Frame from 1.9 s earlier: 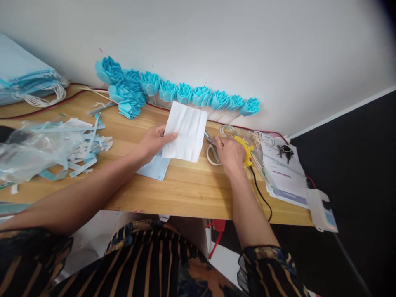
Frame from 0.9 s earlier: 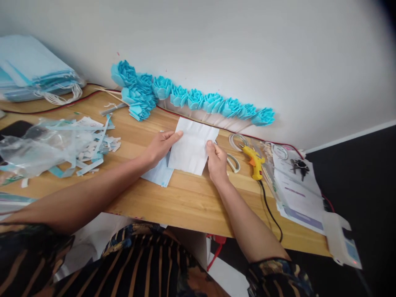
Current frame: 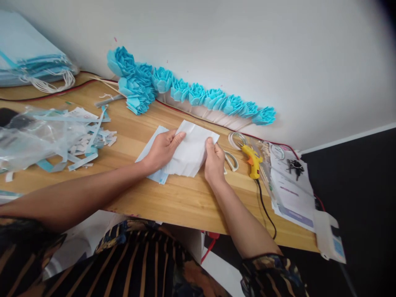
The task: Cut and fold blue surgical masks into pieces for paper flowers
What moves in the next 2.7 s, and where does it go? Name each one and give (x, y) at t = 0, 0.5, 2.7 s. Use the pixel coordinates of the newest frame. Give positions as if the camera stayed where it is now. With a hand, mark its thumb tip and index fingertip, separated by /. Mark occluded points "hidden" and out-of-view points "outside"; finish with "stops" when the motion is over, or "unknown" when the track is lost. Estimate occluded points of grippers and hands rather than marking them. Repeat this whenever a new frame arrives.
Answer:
blue and white mask sheet: (191, 149) (189, 142) (190, 164)
left hand: (188, 133)/(179, 145) (182, 124)/(178, 138) (194, 131)/(192, 138)
right hand: (211, 138)/(202, 146) (211, 139)/(200, 148) (194, 155)/(200, 163)

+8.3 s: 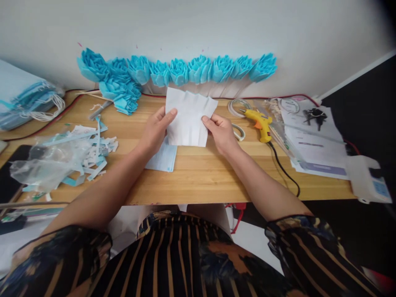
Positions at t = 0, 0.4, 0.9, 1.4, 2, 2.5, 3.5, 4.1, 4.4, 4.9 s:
blue and white mask sheet: (189, 118) (188, 119) (187, 127) (189, 123) (185, 122) (195, 139) (203, 126) (208, 126) (208, 129) (196, 129)
left hand: (180, 112)/(179, 110) (175, 117)/(175, 116) (173, 111)/(174, 114) (181, 117)/(172, 100) (176, 109)/(166, 95) (191, 124)/(184, 105) (200, 139)/(194, 137) (200, 139)/(192, 150) (202, 140)/(192, 151) (192, 123)/(186, 130)
right hand: (201, 116)/(203, 125) (203, 117)/(202, 119) (201, 118)/(198, 108) (201, 118)/(201, 109) (197, 121)/(196, 110) (192, 127)/(196, 132) (206, 113)/(205, 119) (214, 108)/(205, 113) (213, 108)/(208, 114) (191, 127)/(194, 120)

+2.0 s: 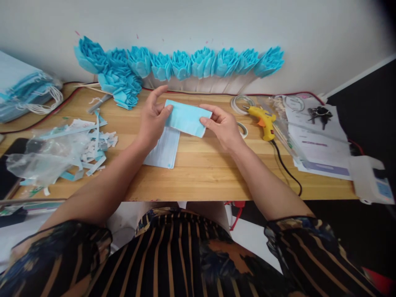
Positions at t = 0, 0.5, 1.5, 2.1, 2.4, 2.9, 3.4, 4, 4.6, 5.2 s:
blue and white mask sheet: (187, 118) (197, 135) (205, 122) (211, 122) (211, 125) (198, 125) (189, 112) (185, 119) (194, 134) (193, 141)
left hand: (177, 103)/(167, 89) (193, 119)/(186, 99) (202, 135)/(196, 134) (202, 135)/(193, 147) (204, 136)/(193, 148) (195, 118)/(188, 126) (181, 103)/(179, 115) (178, 107)/(175, 117) (200, 127)/(193, 121) (203, 132)/(196, 137)
right hand: (199, 117)/(198, 105) (194, 123)/(197, 129) (209, 108)/(207, 115) (218, 103)/(207, 109) (217, 103)/(211, 109) (193, 123)/(196, 115) (187, 130)/(195, 137) (177, 140)/(195, 146) (200, 117)/(200, 123) (195, 123)/(196, 125)

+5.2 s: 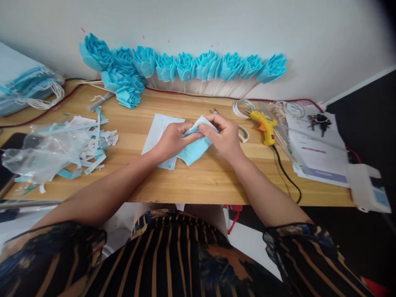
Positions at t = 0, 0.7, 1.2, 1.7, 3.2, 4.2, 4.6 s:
blue and white mask sheet: (196, 143) (209, 127) (213, 132) (198, 142) (193, 138) (182, 114) (181, 122)
left hand: (206, 134)/(198, 139) (198, 125)/(189, 131) (203, 134)/(193, 138) (207, 136)/(197, 138) (198, 120)/(186, 133) (174, 97)/(179, 106) (175, 99)/(182, 115)
right hand: (198, 124)/(199, 127) (232, 102)/(222, 113) (230, 102)/(223, 113) (197, 128)/(197, 122) (201, 118)/(199, 125) (188, 134)/(192, 138) (175, 147)/(183, 151)

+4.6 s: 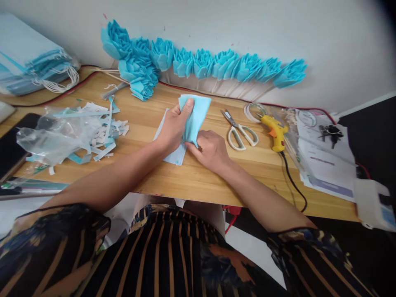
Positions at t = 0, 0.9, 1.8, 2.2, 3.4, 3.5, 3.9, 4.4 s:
blue and white mask sheet: (194, 119) (202, 141) (202, 142) (217, 127) (221, 118) stops
left hand: (192, 94)/(195, 111) (218, 126)/(206, 135) (218, 129)/(210, 134) (219, 128)/(204, 134) (209, 106)/(202, 120) (208, 106)/(201, 121) (207, 111)/(202, 123) (206, 112)/(202, 122)
right hand: (185, 143)/(191, 148) (212, 120)/(211, 129) (213, 119)/(212, 126) (242, 109)/(233, 112) (251, 107)/(240, 107) (252, 106)/(241, 108) (255, 106)/(243, 106) (249, 106)/(241, 101)

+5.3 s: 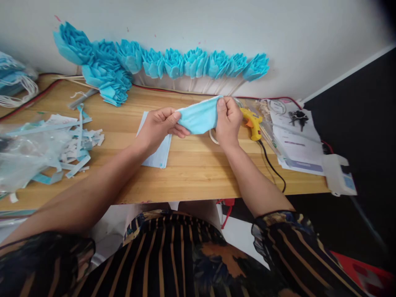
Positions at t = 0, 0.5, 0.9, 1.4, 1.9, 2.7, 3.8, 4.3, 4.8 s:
blue and white mask sheet: (199, 116) (198, 119) (187, 137) (180, 116) (172, 113) (181, 123) (176, 134) (175, 142) (174, 139)
white-handled scissors: (213, 134) (213, 134) (213, 134) (213, 134) (213, 134) (213, 134) (214, 124) (198, 116) (194, 113)
left hand: (186, 110)/(182, 122) (181, 110)/(181, 123) (195, 128)/(192, 124) (177, 103)/(179, 105) (164, 94)/(170, 102) (180, 108)/(177, 120) (171, 104)/(179, 122) (188, 117)/(191, 117) (184, 114)/(186, 116)
right hand: (222, 100)/(212, 107) (221, 99)/(212, 106) (196, 117)/(192, 117) (181, 125)/(182, 108) (173, 137)/(179, 143) (180, 121)/(183, 128) (213, 128)/(217, 122) (199, 120)/(202, 102) (196, 126)/(195, 95)

